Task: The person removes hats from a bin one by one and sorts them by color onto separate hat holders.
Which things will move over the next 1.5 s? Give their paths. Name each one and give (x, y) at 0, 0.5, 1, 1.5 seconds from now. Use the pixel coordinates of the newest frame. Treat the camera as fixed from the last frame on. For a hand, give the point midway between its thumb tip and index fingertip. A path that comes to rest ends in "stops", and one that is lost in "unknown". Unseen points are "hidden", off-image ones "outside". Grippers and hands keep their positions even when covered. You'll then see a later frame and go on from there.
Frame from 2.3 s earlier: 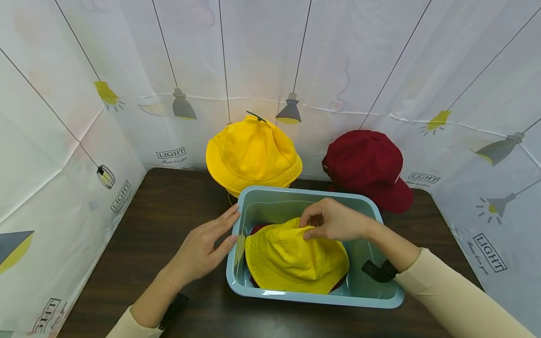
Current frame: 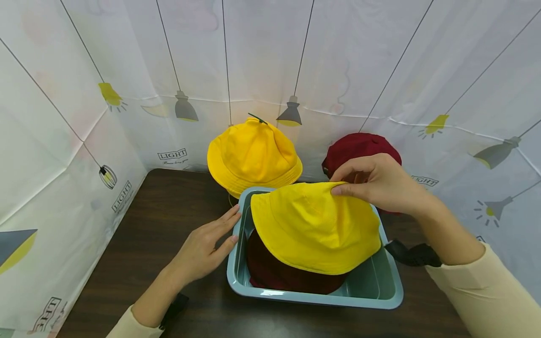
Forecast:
yellow bucket hat: (316, 226) (323, 207) (324, 178) hidden
right hand: (338, 189) (346, 166) (351, 134) unknown

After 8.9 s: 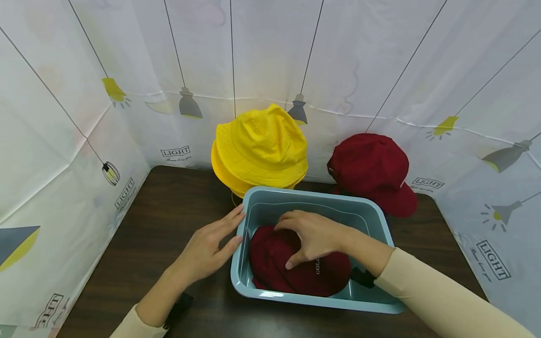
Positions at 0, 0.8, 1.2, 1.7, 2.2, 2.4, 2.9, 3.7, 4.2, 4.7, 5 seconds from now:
dark red baseball cap: (299, 262) (300, 262) (299, 262) (299, 263) (297, 261) (298, 259) (303, 256) (309, 248) (314, 240) (324, 227) (332, 215)
right hand: (287, 245) (289, 256) (288, 253) (288, 251) (292, 246) (294, 244) (301, 238) (314, 226) (324, 217) (338, 202) (347, 188)

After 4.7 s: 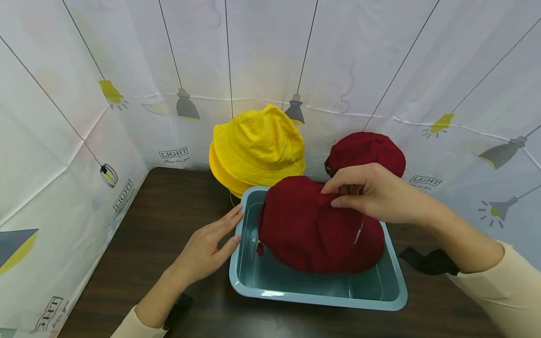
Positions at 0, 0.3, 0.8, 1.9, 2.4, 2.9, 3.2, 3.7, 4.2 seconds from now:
dark red baseball cap: (320, 225) (328, 213) (348, 184) (386, 149) (383, 156) (378, 158) (379, 161) (376, 166) hidden
right hand: (334, 201) (344, 186) (376, 149) (421, 104) (409, 117) (403, 122) (402, 125) (398, 133) unknown

